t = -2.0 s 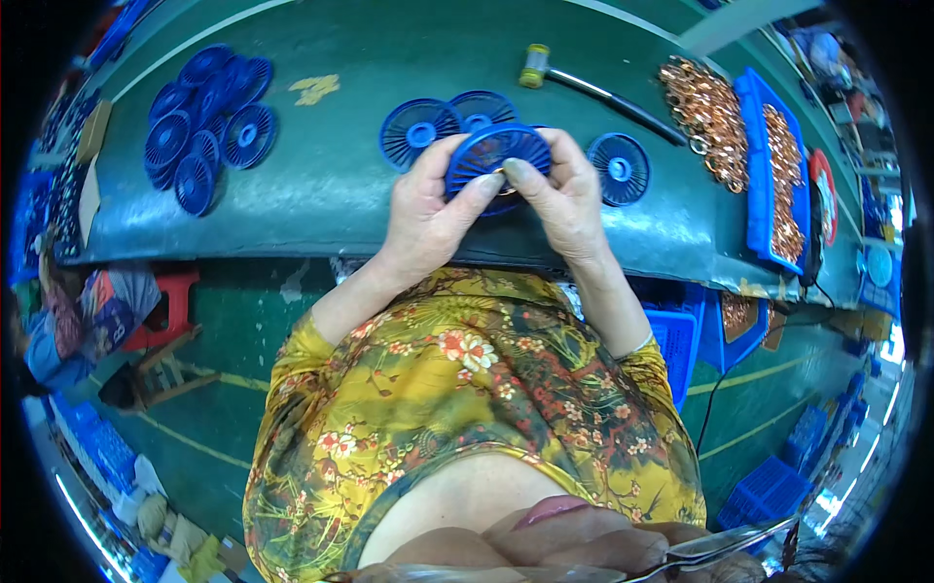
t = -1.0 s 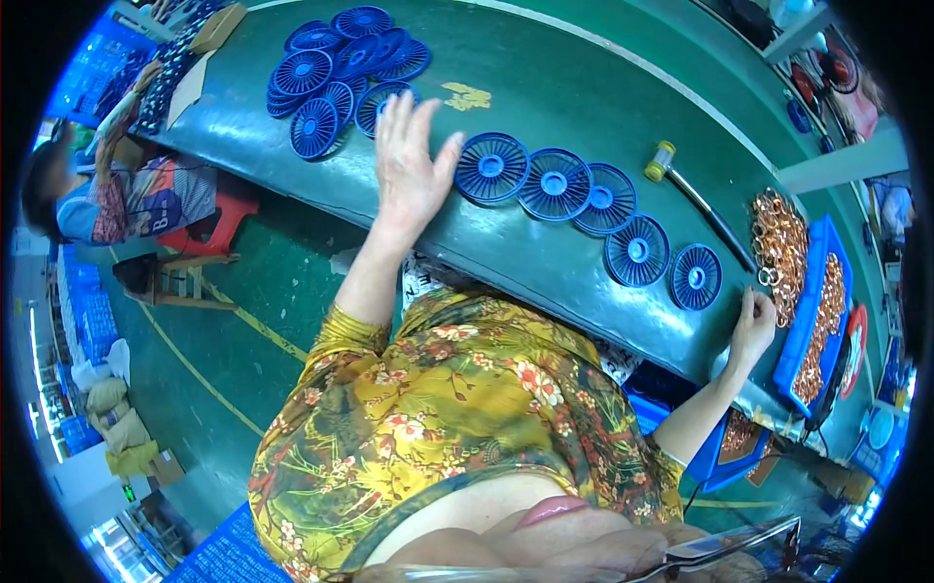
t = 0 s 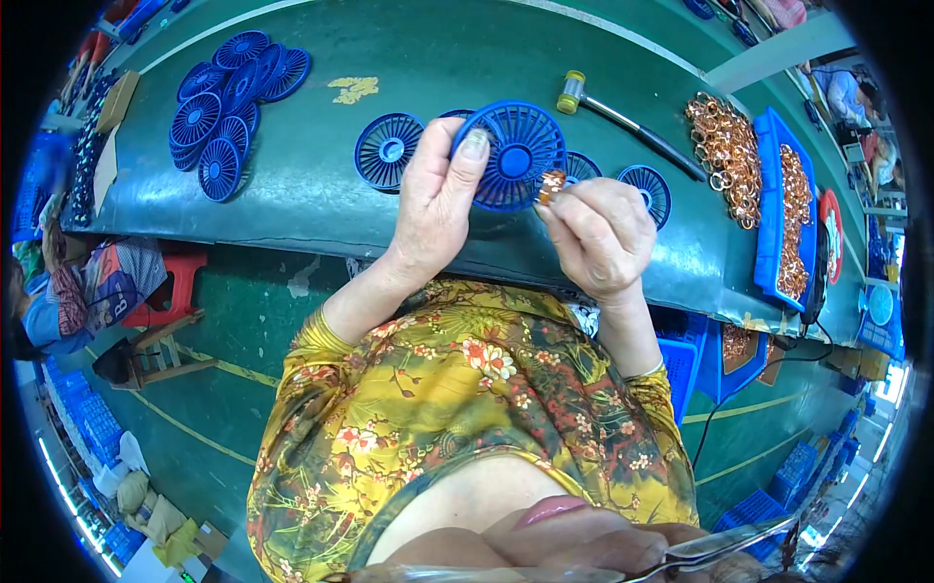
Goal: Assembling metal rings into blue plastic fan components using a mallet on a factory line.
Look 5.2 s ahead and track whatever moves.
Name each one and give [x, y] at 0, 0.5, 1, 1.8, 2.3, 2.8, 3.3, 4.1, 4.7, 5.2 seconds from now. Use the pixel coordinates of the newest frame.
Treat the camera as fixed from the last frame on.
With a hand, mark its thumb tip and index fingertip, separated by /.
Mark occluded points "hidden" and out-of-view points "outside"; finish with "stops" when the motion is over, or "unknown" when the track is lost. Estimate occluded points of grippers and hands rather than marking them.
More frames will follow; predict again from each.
blue fan grille: [509, 154] [518, 155] [527, 195] [474, 142] [349, 129] stops
blue fan grille: [219, 169] [219, 169] [219, 169] [219, 169] [219, 169] [220, 166] [360, 122] [544, 157] [536, 182] [534, 178]
copper ring: [552, 185] [531, 167] [533, 200] [483, 151] hidden hidden hidden hidden hidden hidden
copper ring: hidden hidden hidden hidden hidden [716, 197] [674, 183] [554, 166] [545, 197] [536, 197]
left hand: [477, 138]/[485, 134] [505, 180]/[495, 154] [532, 198]/[525, 153] [468, 163]/[449, 123] [333, 146]/[308, 121] [242, 161]/[187, 178] [345, 136]/[338, 128] [529, 184]/[519, 162] [537, 195]/[528, 143] [532, 197]/[520, 149]
right hand: [542, 205]/[558, 201] [523, 191]/[532, 177] [536, 217]/[526, 178] [595, 162]/[604, 132] [715, 192]/[716, 200] [713, 204]/[719, 214] [661, 200]/[665, 186] [538, 178]/[553, 176] [554, 193]/[554, 143] [539, 181]/[549, 142]

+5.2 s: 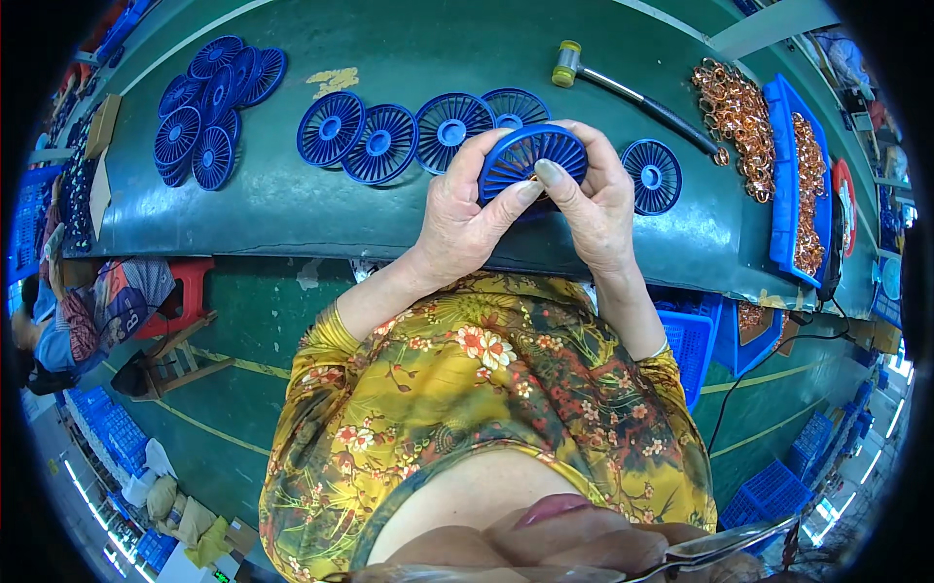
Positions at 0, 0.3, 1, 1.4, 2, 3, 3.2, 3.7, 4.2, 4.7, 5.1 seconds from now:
yellow-headed mallet: [628, 93] [628, 93] [628, 93] [628, 93] [627, 93] [681, 213] [725, 205] [725, 192] [669, 199] [593, 184] [659, 177]
blue fan grille: [649, 176] [649, 176] [649, 176] [649, 176] [649, 176] [639, 170] [642, 171] [696, 177] stops
blue fan grille: [567, 167] [567, 167] [567, 167] [567, 167] [567, 167] [567, 167] [567, 167] [598, 166] [651, 170] stops
blue fan grille: [512, 115] [512, 115] [512, 115] [512, 115] [512, 115] [512, 115] [512, 115] [512, 115] [529, 142] [558, 153] [565, 149]
blue fan grille: [452, 133] [452, 133] [452, 133] [452, 133] [452, 133] [452, 133] [452, 133] [452, 133] [452, 133] [452, 133] [475, 136]
blue fan grille: [533, 166] [526, 168] [526, 180] [526, 177] [277, 132] [279, 148] stops
left hand: [532, 185]/[516, 132] [509, 154]/[521, 128] [531, 185]/[522, 135] [525, 191]/[516, 141] [302, 138]/[287, 119] [627, 202]/[648, 106] [626, 199]/[648, 97] [578, 190]/[620, 93] [511, 165]/[552, 67] [546, 182]/[568, 68] [465, 173]/[496, 60]
right hand: [539, 167]/[547, 122] [521, 195]/[531, 150] [551, 189]/[551, 132] [536, 181]/[542, 132] [667, 123]/[676, 108] [683, 284]/[696, 259] [693, 282]/[715, 252] [699, 280]/[720, 246] [678, 287]/[690, 252] [628, 258]/[637, 221] [673, 280]/[684, 236]

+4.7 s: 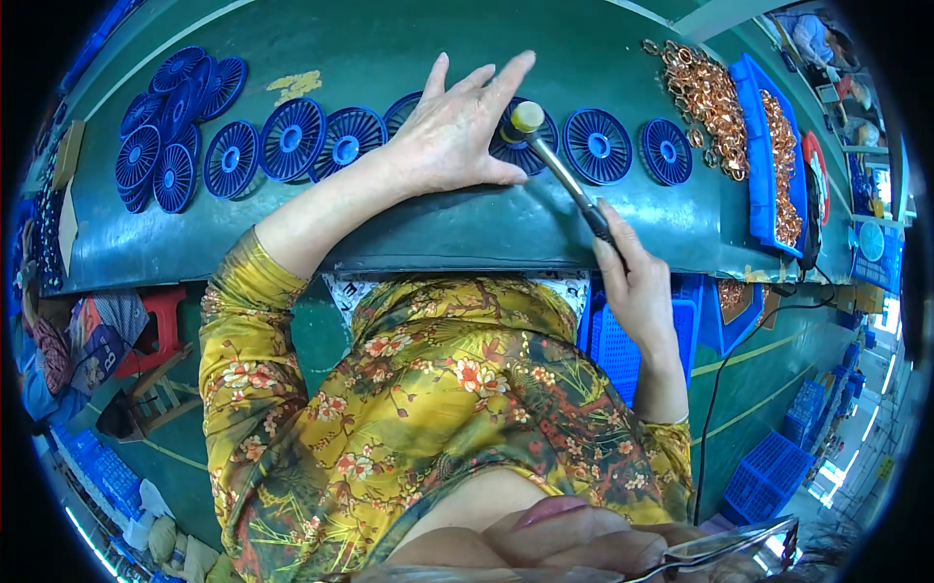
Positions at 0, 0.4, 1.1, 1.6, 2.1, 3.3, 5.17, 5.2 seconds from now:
yellow-headed mallet: [560, 172] [628, 158] [581, 159] [608, 153] [591, 157] [505, 173] [418, 209] [421, 198]
blue fan grille: [521, 138] [589, 66] stops
blue fan grille: [413, 117] [433, 130] [450, 136] [470, 141] [483, 146] [533, 95] stops
blue fan grille: [347, 147] [347, 147] [347, 147] [347, 147] [347, 147] [416, 161] [454, 102] [454, 102]
left hand: [511, 175]/[527, 55] [426, 172]/[452, 52] [451, 177]/[467, 63] [478, 181]/[486, 65] [492, 184]/[486, 60] [439, 204]/[406, 84] [293, 165]/[211, 126] [295, 165]/[214, 125]
right hand: [603, 246]/[609, 207] [653, 263]/[660, 217] [628, 232]/[631, 196] [650, 249]/[651, 214] [625, 247]/[625, 204] [591, 241]/[584, 196] [515, 236]/[501, 208] [517, 226]/[504, 201]

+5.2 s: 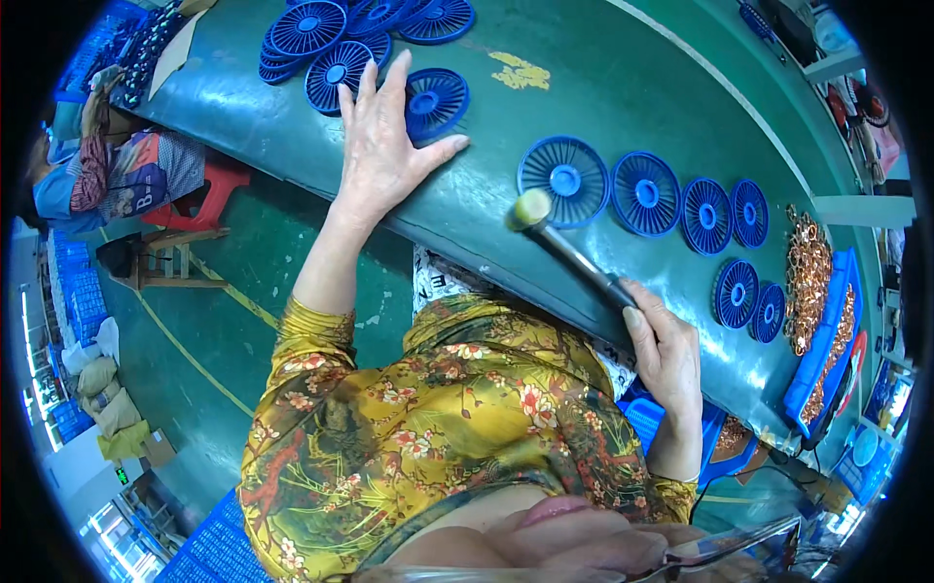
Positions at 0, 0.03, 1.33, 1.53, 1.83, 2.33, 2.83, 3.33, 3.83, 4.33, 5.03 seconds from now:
yellow-headed mallet: [575, 255] [580, 247] [537, 208] [617, 240] [713, 281] [680, 84] [727, 54] [719, 138] stops
blue fan grille: [768, 310] [768, 310] [768, 310] [768, 310] [763, 302] [754, 126] hidden hidden hidden hidden hidden
blue fan grille: [736, 293] [736, 293] [736, 293] [736, 293] [722, 285] [720, 96] hidden hidden hidden hidden hidden
blue fan grille: [749, 214] [749, 214] [749, 214] [749, 214] [749, 214] [743, 72] hidden hidden hidden hidden hidden
blue fan grille: [645, 192] [645, 192] [645, 192] [645, 192] [645, 192] [685, 51] hidden hidden hidden hidden hidden
blue fan grille: [563, 181] [563, 181] [563, 181] [563, 181] [563, 181] [623, 15] hidden hidden hidden hidden hidden
blue fan grille: [430, 105] [432, 106] [501, 163] [469, 162] [521, 169] [640, 72] hidden hidden hidden hidden hidden
blue fan grille: hidden hidden hidden hidden hidden hidden hidden hidden [415, 48] [487, 55] [647, 236]
blue fan grille: hidden hidden hidden hidden hidden hidden hidden hidden [423, 64] [480, 57] [480, 57]
copper ring: hidden hidden hidden hidden hidden hidden hidden hidden hidden [686, 177] [658, 247]
left hand: [462, 141]/[407, 55] [463, 142]/[409, 56] [512, 214]/[471, 102] [486, 204]/[449, 107] [528, 229]/[546, 118] [650, 106]/[642, 28] [634, 2]/outside outside [538, 91]/[529, 62] [505, 88]/[500, 47] [629, 207]/[622, 201]
right hand: [626, 315]/[624, 285] [631, 308]/[629, 280] [591, 274]/[598, 240] [638, 302]/[656, 285] [699, 323]/[720, 330] [697, 129]/[719, 136] [728, 94]/[743, 112] [772, 200]/[772, 210] [667, 173]/[669, 174] [683, 182]/[689, 183] [648, 260]/[665, 263]

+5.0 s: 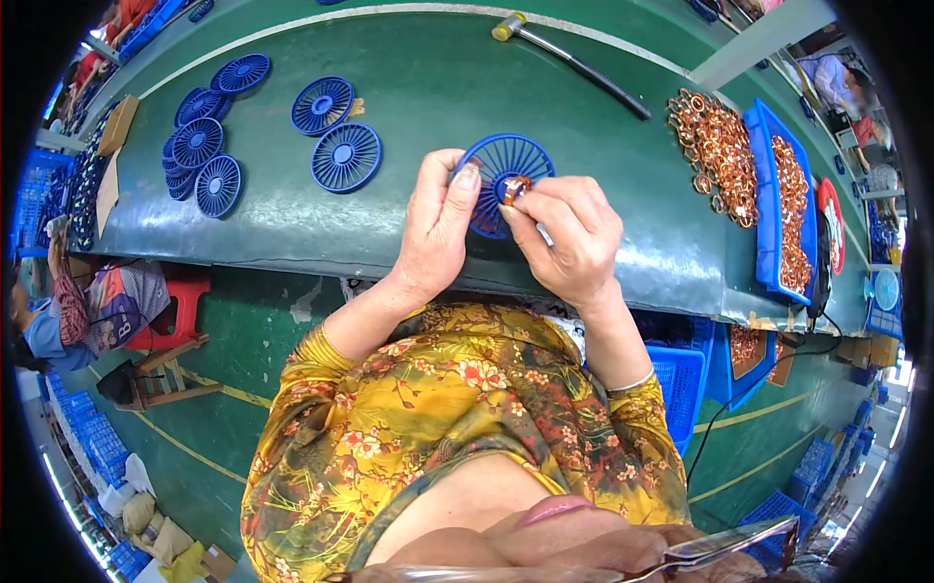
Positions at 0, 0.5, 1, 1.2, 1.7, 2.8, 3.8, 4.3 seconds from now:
blue fan grille: [505, 185] [528, 190] [530, 266] [543, 267] [546, 261] [575, 221] [555, 183] [556, 171]
copper ring: [515, 189] [524, 195] hidden hidden hidden [571, 227] hidden hidden
copper ring: hidden hidden hidden hidden hidden hidden [700, 182] [676, 179]
left hand: [469, 169]/[471, 167] [501, 190]/[493, 166] [552, 255]/[557, 223] [553, 249]/[557, 223] [540, 252]/[542, 225] [555, 209]/[554, 189] [530, 218]/[559, 181] [386, 188]/[345, 146]
right hand: [514, 206]/[525, 200] [521, 211]/[535, 193] [544, 270]/[541, 238] [543, 261]/[549, 238] [538, 268]/[538, 246] [568, 244]/[584, 217] [687, 182]/[701, 176] [674, 188]/[676, 189]

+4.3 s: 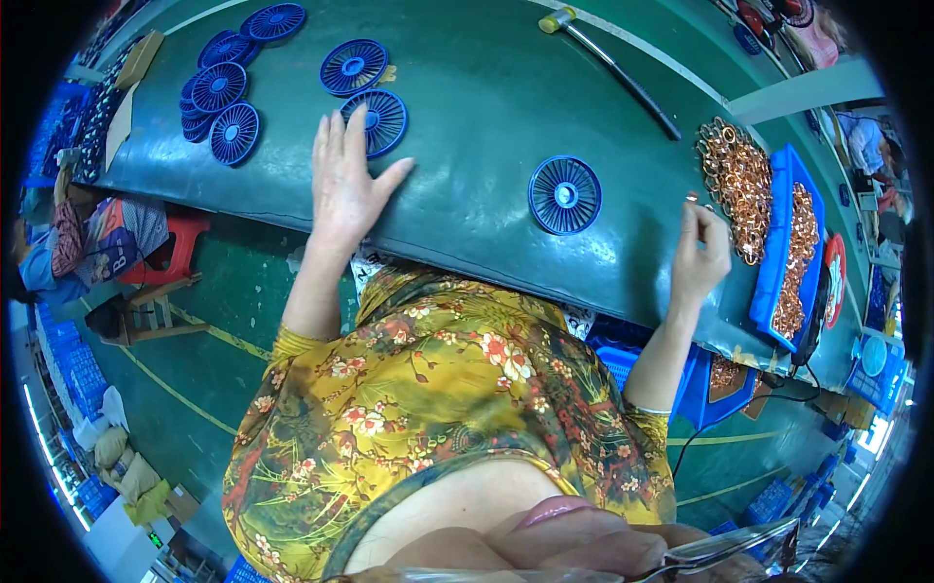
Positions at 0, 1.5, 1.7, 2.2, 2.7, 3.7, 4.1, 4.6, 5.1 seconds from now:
blue fan grille: [372, 122] [523, 174] [530, 167] [529, 236] [537, 219] [539, 218] [532, 213] [452, 139] [452, 139]
blue fan grille: [353, 67] [353, 67] [353, 67] [353, 67] [353, 67] [353, 67] [353, 67] [353, 67] [328, 54]
copper ring: [692, 200] [542, 194] [540, 178] [541, 199] [541, 221] [541, 237] [533, 230] hidden hidden
copper ring: hidden [707, 211] [707, 211] [707, 211] [707, 211] [707, 211] [707, 211] [700, 201] [671, 198]
left hand: [401, 159]/[365, 111] [505, 145]/[505, 145] [517, 169]/[518, 153] [529, 234]/[537, 180] [536, 219]/[537, 176] [537, 237]/[535, 181] [528, 232]/[534, 180] [466, 167]/[466, 118] [342, 57]/[327, 51]
right hand: [688, 208]/[690, 210] [527, 212]/[549, 210] [530, 194]/[544, 193] [527, 253]/[523, 215] [546, 228]/[549, 185] [549, 220]/[558, 178] [539, 219]/[555, 189] [697, 202]/[698, 208] [670, 194]/[677, 200]

